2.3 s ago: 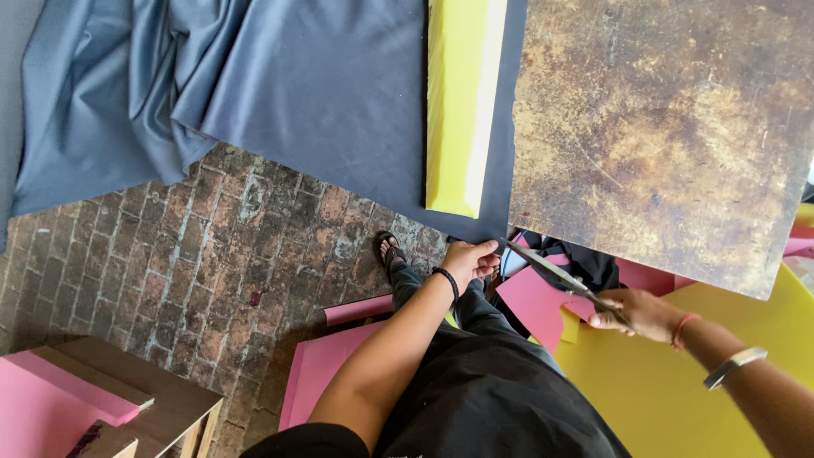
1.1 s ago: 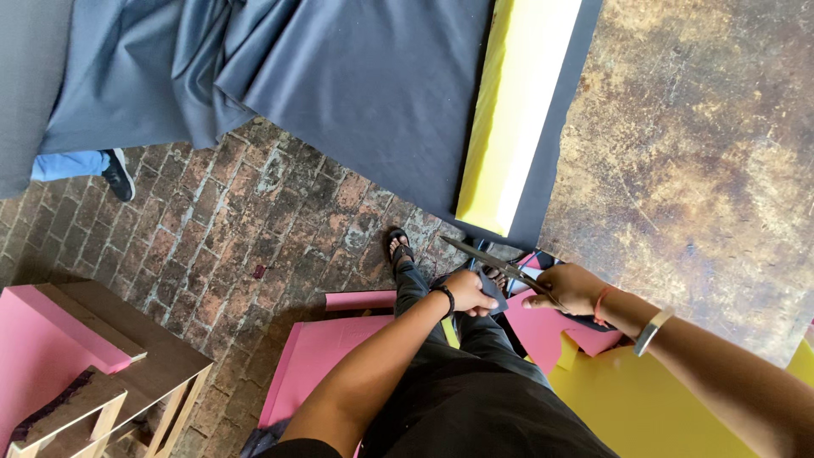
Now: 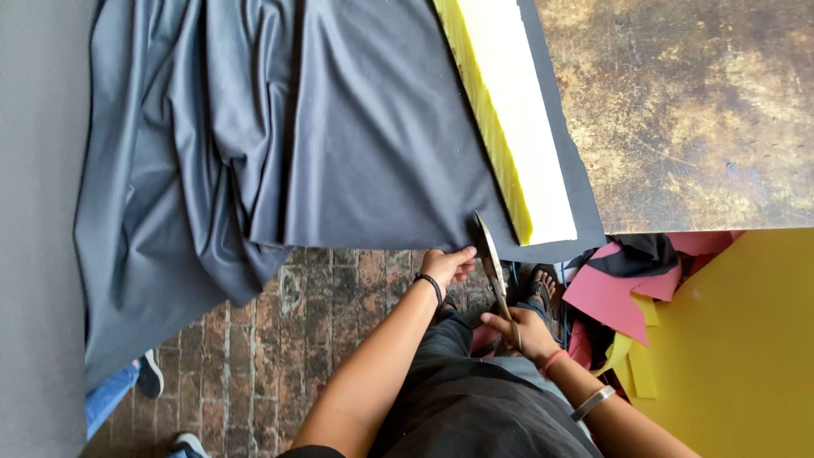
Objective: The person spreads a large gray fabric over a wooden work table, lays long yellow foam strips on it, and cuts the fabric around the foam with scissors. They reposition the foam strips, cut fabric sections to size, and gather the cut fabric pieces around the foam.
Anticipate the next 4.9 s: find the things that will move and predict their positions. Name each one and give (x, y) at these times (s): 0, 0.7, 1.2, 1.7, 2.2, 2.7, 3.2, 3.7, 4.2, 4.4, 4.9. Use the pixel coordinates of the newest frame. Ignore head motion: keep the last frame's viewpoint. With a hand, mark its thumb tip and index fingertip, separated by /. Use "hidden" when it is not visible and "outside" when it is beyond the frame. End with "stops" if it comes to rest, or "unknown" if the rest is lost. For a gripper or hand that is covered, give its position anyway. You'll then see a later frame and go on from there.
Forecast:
large metal scissors: (497, 280) (481, 220) (464, 184) (454, 158) (449, 129) (436, 98) (424, 60) (414, 18) outside outside outside
large gray fabric sheet: (312, 140) (292, 117) (286, 117) (271, 96) (277, 61) (277, 73) (275, 65) (269, 49) (262, 40) (257, 33) (254, 22)
left hand: (476, 247)/(474, 253) (461, 262)/(447, 257) (424, 276)/(420, 263) (429, 147)/(423, 151) (384, 136)/(361, 66) (383, 142)/(360, 69) (379, 90)/(363, 36) (377, 92)/(354, 17) (376, 95)/(357, 23) stops
right hand: (478, 311)/(486, 322) (465, 251)/(477, 270) (449, 212)/(463, 231) (438, 185)/(453, 202) (433, 164)/(448, 184) (419, 121)/(436, 143) (409, 89)/(427, 110) (399, 49)/(419, 73) (385, 10)/(407, 28) outside/(402, 6) outside

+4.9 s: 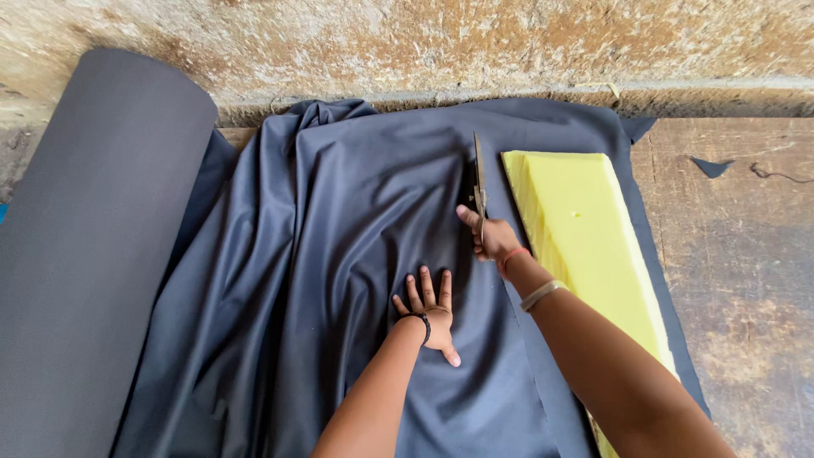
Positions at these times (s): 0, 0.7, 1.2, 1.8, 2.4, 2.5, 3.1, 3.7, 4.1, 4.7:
large metal scissors: (480, 191) (453, 161) (463, 151) (506, 140) (463, 176) (506, 192) (712, 184) (669, 153) (639, 146) (581, 140)
large gray fabric sheet: (337, 280) (330, 264) (335, 251) (343, 229) (348, 229) (344, 223) (362, 238) stops
left hand: (457, 366)/(443, 270) (451, 372)/(446, 306) (444, 352)/(440, 314) (442, 279)/(416, 211) (442, 271)/(420, 211) (445, 267)/(414, 210) (535, 251)/(531, 206) (526, 248)/(523, 203) stops
right hand: (457, 205)/(477, 231) (425, 140)/(416, 170) (436, 116)/(419, 136) (484, 99)/(463, 122) (447, 186)/(443, 218) (499, 222)/(505, 249) (725, 228)/(743, 209) (690, 183)/(700, 172) (661, 176)/(672, 161) (609, 168)/(626, 154)

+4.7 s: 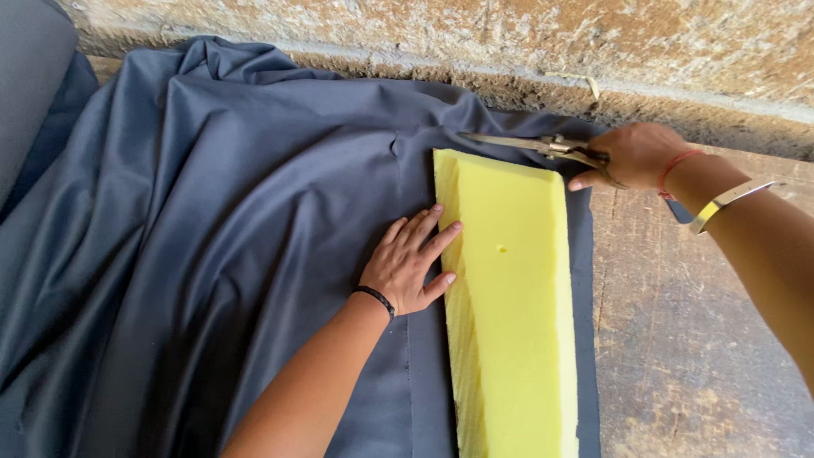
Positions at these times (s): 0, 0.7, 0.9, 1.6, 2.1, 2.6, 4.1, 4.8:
large metal scissors: (549, 146) (530, 137) (532, 139) (520, 138) (532, 154) (761, 396) outside outside
long yellow foam strip: (509, 305) (509, 305) (509, 305) (509, 305) (509, 305) (509, 305) outside outside
long gray fabric panel: hidden hidden hidden hidden hidden (430, 416) outside hidden
left hand: (450, 273)/(456, 220) (453, 274)/(457, 220) (453, 274)/(458, 221) (454, 275)/(458, 221) (451, 274)/(457, 220) (450, 263)/(455, 214) outside unknown
right hand: (574, 188)/(599, 172) (553, 182)/(590, 164) (559, 185)/(592, 166) (545, 182)/(572, 166) (552, 208)/(581, 195) (717, 420)/(751, 433) outside outside

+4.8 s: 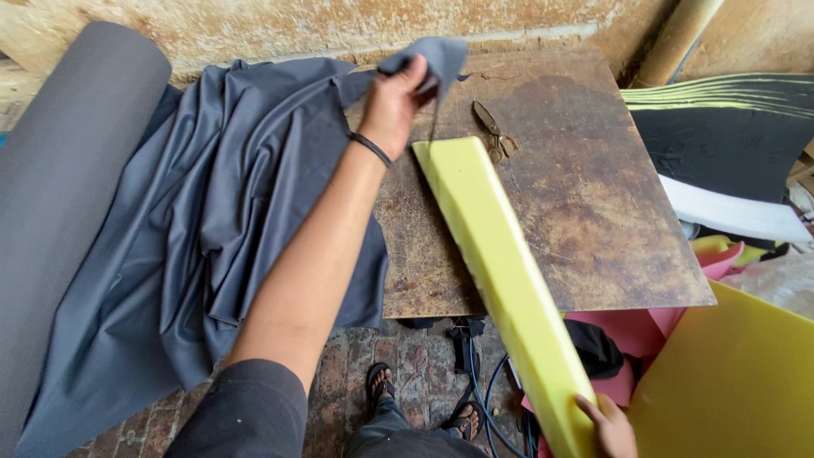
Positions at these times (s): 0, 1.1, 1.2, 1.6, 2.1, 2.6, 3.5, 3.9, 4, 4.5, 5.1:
long yellow foam strip: (511, 293) (512, 362) (512, 380) (514, 410) hidden hidden hidden hidden hidden hidden hidden
long gray fabric panel: (426, 64) (472, 211) (482, 234) (491, 275) (484, 285) (474, 284) (459, 258) (470, 273) (473, 258) (338, 210) outside
left hand: (421, 67)/(431, 69) (431, 214)/(437, 220) (424, 206)/(428, 211) (433, 246)/(432, 250) (439, 264)/(437, 265) (437, 293)/(434, 291) (423, 294)/(424, 286) (403, 287)/(406, 289) (396, 284)/(399, 285) (337, 328)/(338, 323) (154, 447)/(151, 451)
right hand: (576, 389)/(576, 394) (562, 312)/(570, 300) (582, 348)/(593, 338) (609, 447)/(622, 442) outside outside (521, 382)/(555, 381) (536, 350)/(545, 378) (545, 332)/(554, 356) (449, 239)/(465, 254) (224, 347)/(249, 339)

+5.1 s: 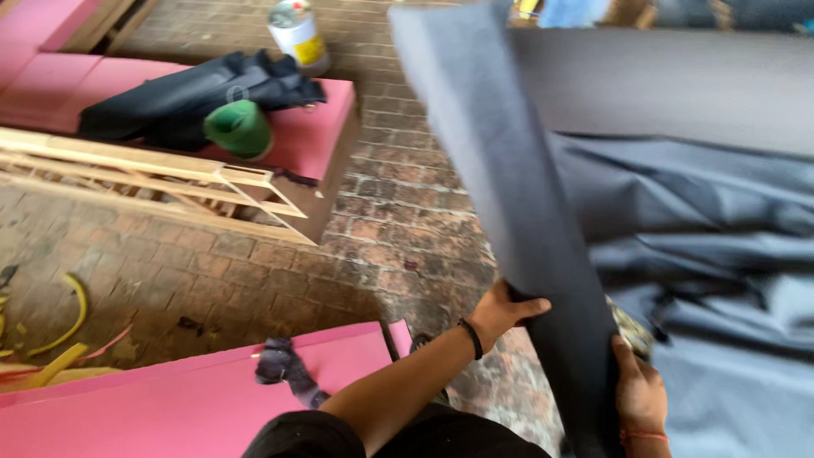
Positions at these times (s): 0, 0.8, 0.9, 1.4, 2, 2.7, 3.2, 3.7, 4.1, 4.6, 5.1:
long gray fabric panel: (521, 223) (349, 145) (332, 130) (281, 110) (246, 63) (239, 90) (246, 146) (236, 142) (236, 142) (236, 142) hidden
small green bucket: (238, 129) (238, 129) (238, 129) (238, 129) (238, 129) (246, 161) (284, 181) (277, 174) (280, 173) (280, 173) hidden
left hand: (547, 305)/(531, 280) (385, 180)/(374, 174) (372, 163)/(361, 158) (307, 112)/(301, 113) (263, 127)/(257, 130) (261, 152)/(251, 154) (295, 175)/(284, 173) (279, 161)/(262, 161) (276, 107)/(274, 105) (320, 84)/(323, 83) (453, 132)/(460, 130)
right hand: (622, 340)/(620, 354) (437, 171)/(446, 184) (421, 153)/(429, 165) (361, 106)/(381, 119) (336, 69)/(351, 73) (321, 74)/(327, 74) (298, 122)/(309, 120) (297, 111)/(301, 113) (301, 78)/(305, 82) (348, 61)/(351, 65) (497, 165)/(496, 168)

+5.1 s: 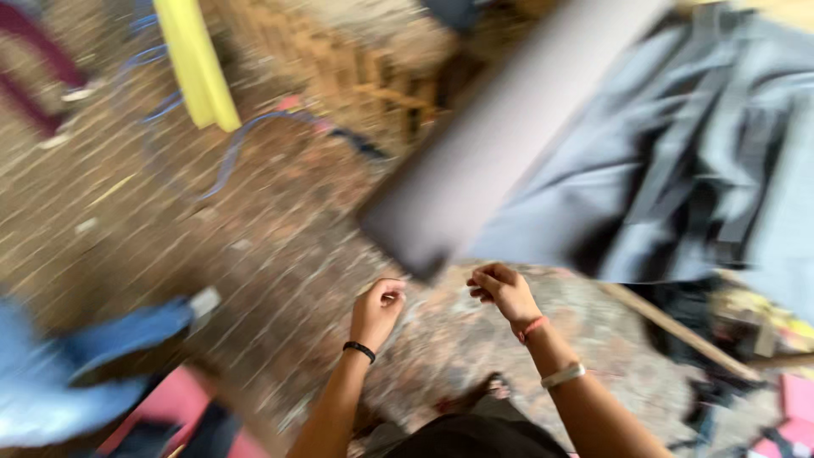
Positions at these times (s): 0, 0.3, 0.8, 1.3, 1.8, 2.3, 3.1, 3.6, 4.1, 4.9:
large gray fabric sheet: (687, 159) (687, 159) (687, 159) (709, 168) (693, 168) (702, 175) (701, 142) (693, 143) (758, 169) (791, 211)
left hand: (404, 297)/(403, 287) (568, 295)/(569, 287) (717, 296)/(720, 283) outside outside outside outside/(813, 247) outside/(813, 268) outside outside
right hand: (481, 276)/(475, 277) (689, 319)/(680, 317) outside outside outside outside outside outside outside outside

